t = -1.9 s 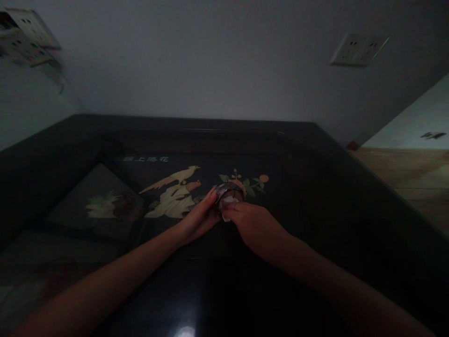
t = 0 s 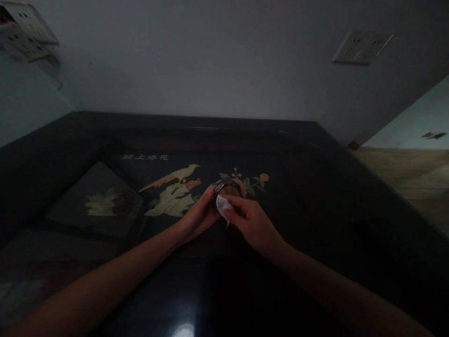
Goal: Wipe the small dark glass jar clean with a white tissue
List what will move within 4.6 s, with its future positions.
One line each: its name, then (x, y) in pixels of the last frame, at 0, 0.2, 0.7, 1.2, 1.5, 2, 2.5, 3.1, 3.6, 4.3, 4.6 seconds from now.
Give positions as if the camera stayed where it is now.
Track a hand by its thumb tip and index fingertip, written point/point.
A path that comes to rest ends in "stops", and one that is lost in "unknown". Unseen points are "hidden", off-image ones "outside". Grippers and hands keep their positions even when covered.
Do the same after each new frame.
white tissue: (224, 207) (224, 206) (229, 200) (223, 207) (228, 201) (223, 207) (224, 205) (225, 208) (223, 206) (233, 200) (233, 205)
left hand: (215, 187)/(227, 187) (216, 187)/(230, 188) (218, 190)/(231, 186) (215, 187)/(228, 187) (218, 189)/(231, 188) (217, 189)/(231, 189) (216, 187)/(231, 189) (217, 188)/(231, 189) (215, 188)/(226, 186) (230, 218)/(230, 180) (222, 207)/(231, 193)
right hand: (222, 209)/(210, 196) (229, 214)/(210, 205) (232, 216)/(215, 214) (221, 210)/(209, 199) (230, 217)/(215, 216) (227, 217)/(211, 208) (229, 216)/(208, 208) (228, 213)/(211, 208) (225, 211)/(210, 203) (242, 206)/(226, 210) (236, 208)/(220, 212)

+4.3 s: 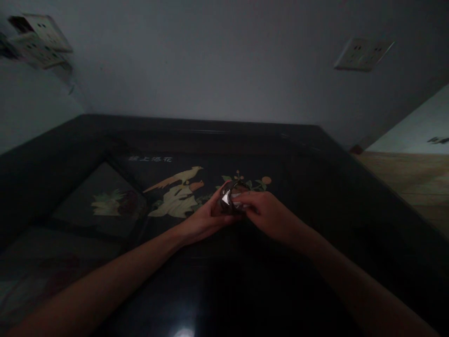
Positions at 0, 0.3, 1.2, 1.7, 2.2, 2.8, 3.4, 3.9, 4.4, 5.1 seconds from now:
white tissue: (236, 201) (236, 207) (230, 197) (225, 209) (226, 203) (223, 205) (230, 199) (224, 212) (229, 200) (224, 207)
left hand: (233, 219)/(233, 181) (225, 208)/(234, 194) (218, 188)/(235, 190) (218, 190)/(232, 192) (219, 190)/(234, 187) (218, 188)/(224, 176) (216, 187)/(226, 181) stops
right hand: (245, 208)/(229, 211) (239, 210)/(224, 213) (232, 215)/(225, 210) (227, 221)/(216, 203) (228, 221)/(219, 211) (222, 217)/(212, 204) (232, 217)/(222, 207) (226, 215)/(213, 206) (230, 219)/(220, 208) (223, 219)/(213, 206)

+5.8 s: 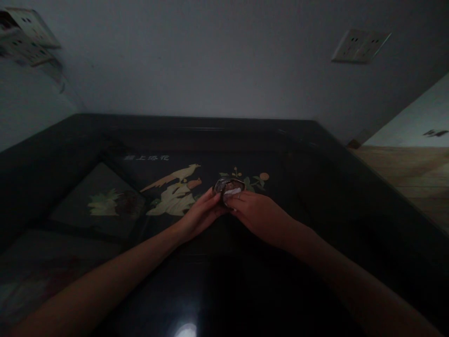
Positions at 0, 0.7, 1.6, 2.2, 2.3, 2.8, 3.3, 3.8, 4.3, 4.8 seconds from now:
white tissue: (232, 194) (229, 194) (226, 197) (222, 209) (222, 207) (226, 195) (221, 204) (228, 196) (224, 209) (225, 206)
left hand: (222, 194)/(229, 187) (214, 185)/(229, 187) (215, 183)/(231, 188) (213, 183)/(232, 187) (214, 183)/(232, 187) (214, 183)/(230, 188) stops
right hand: (231, 210)/(223, 207) (228, 214)/(222, 210) (227, 217)/(213, 207) (223, 216)/(208, 201) (221, 217)/(208, 199) (227, 214)/(219, 207) (221, 213)/(212, 199) (231, 214)/(219, 213) (225, 215)/(209, 204) (224, 217)/(212, 207)

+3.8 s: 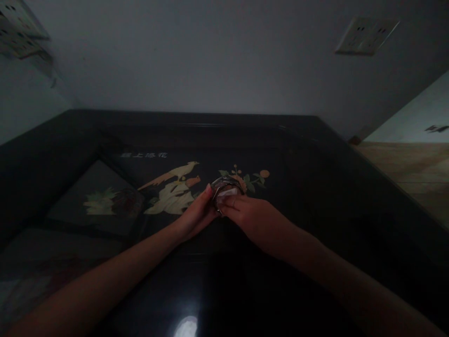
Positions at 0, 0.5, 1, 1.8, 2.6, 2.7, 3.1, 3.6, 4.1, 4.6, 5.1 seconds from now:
white tissue: (227, 195) (223, 208) (224, 205) (221, 207) (222, 207) (222, 208) (224, 200) (225, 196) (222, 208) (228, 193) (221, 203)
right hand: (231, 213)/(218, 211) (224, 215)/(207, 203) (223, 216)/(211, 206) (218, 227)/(207, 201) (220, 219)/(208, 205) (217, 220)/(206, 202) (217, 226)/(212, 207) (223, 214)/(213, 205) (227, 213)/(213, 203) (227, 213)/(220, 210) (227, 208)/(211, 204)

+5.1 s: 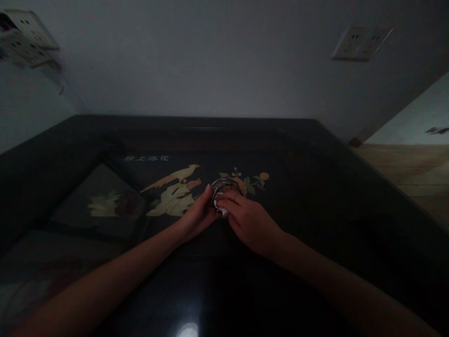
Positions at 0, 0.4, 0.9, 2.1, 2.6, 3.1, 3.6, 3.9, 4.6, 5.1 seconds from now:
white tissue: (221, 205) (225, 199) (226, 194) (228, 196) (230, 190) (227, 192) (225, 194) (226, 193) (228, 196) (227, 191)
right hand: (227, 210)/(212, 206) (227, 213)/(217, 209) (223, 210)/(212, 199) (226, 210)/(218, 204) (226, 207)/(218, 196) (223, 208)/(214, 198) (224, 209)/(215, 201) (227, 206)/(219, 199) (228, 208)/(220, 204) (225, 205)/(215, 197)

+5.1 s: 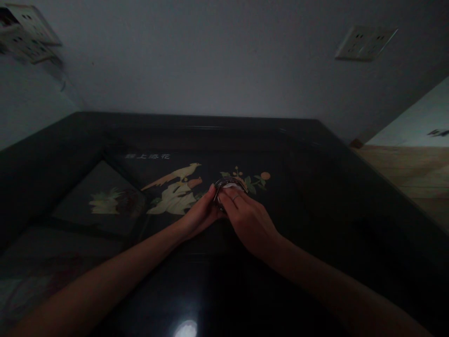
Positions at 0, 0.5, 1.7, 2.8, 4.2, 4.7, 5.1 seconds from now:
white tissue: (229, 190) (225, 201) (224, 198) (228, 190) (233, 190) (222, 199) (231, 189)
right hand: (226, 204)/(217, 196) (229, 205)/(218, 204) (229, 205)/(215, 197) (227, 208)/(215, 194) (231, 206)/(223, 193) (229, 205)/(215, 194) (232, 205)/(224, 190)

